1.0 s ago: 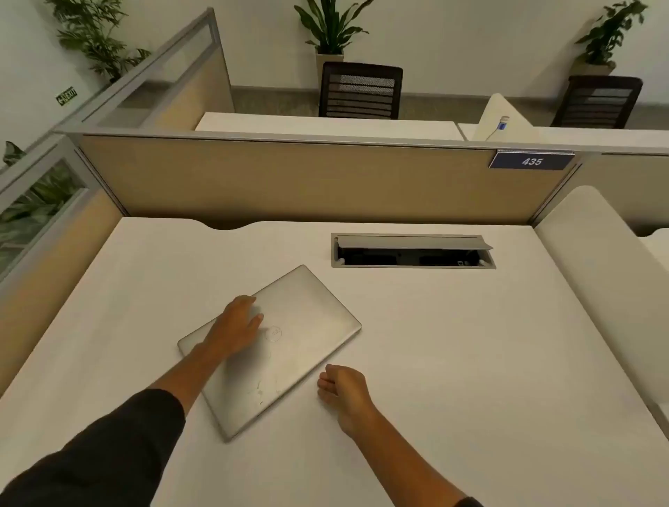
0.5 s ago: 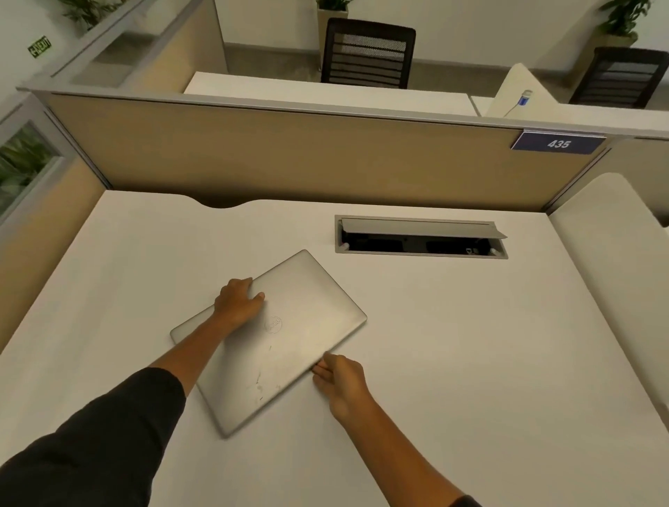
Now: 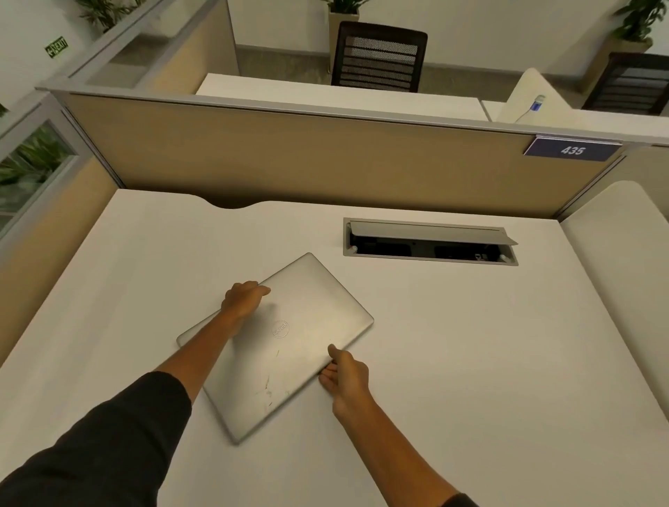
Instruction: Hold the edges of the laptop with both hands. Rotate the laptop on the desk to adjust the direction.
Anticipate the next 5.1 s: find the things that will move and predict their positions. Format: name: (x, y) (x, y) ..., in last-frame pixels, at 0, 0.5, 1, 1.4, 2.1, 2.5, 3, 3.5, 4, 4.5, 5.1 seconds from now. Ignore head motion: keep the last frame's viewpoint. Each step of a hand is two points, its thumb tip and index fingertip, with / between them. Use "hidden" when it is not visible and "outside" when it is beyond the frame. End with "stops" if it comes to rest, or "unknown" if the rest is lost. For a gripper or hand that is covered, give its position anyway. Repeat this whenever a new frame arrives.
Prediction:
silver Dell laptop: (279, 329) (282, 335) (296, 337) (304, 338) (311, 338) (307, 337) (310, 338) (310, 338) (308, 338) (321, 336) (337, 334)
left hand: (269, 289)/(262, 294) (254, 297)/(245, 303) (253, 314)/(239, 326) (252, 326)/(250, 336) (264, 337)/(263, 343) (260, 309)/(257, 309) (254, 288)/(245, 279) (251, 287)/(251, 280) (240, 297)/(238, 290) (236, 318)/(238, 314) (249, 348)/(250, 343)
right hand: (327, 352)/(323, 362) (333, 340)/(334, 354) (343, 319)/(346, 334) (347, 308)/(355, 321) (348, 314)/(362, 317) (366, 373)/(375, 380) (368, 395)/(384, 393) (374, 383)/(384, 389) (384, 361)/(388, 375) (400, 334)/(407, 353) (412, 307)/(422, 330)

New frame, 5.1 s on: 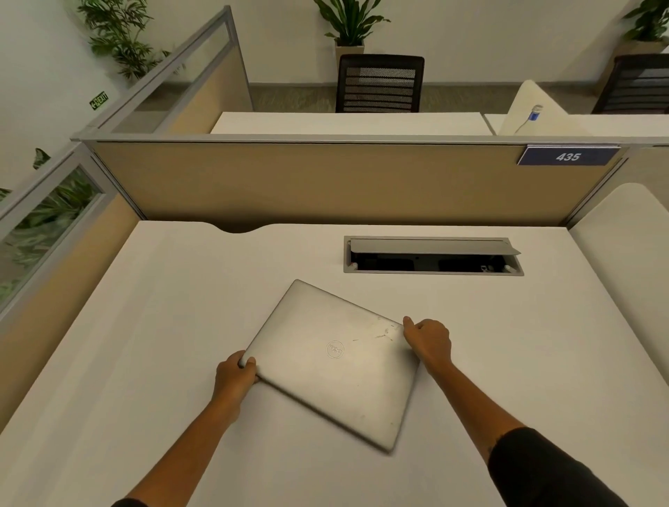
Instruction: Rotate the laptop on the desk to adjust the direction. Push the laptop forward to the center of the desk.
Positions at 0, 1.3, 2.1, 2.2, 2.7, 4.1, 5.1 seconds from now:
silver Dell laptop: (336, 349) (337, 351) (347, 344) (350, 341) (360, 327) (367, 324) (366, 326)
left hand: (251, 364)/(253, 359) (282, 324)/(272, 323) (282, 315)/(276, 321) (284, 313)/(277, 322) (280, 301)/(291, 323) (280, 296)/(312, 315) (276, 296)/(298, 318)
right hand: (409, 321)/(418, 343) (408, 391)/(422, 406) (417, 361)/(424, 378) (419, 351)/(426, 368) (428, 323)/(433, 339) (433, 323)/(434, 342) (426, 327)/(431, 341)

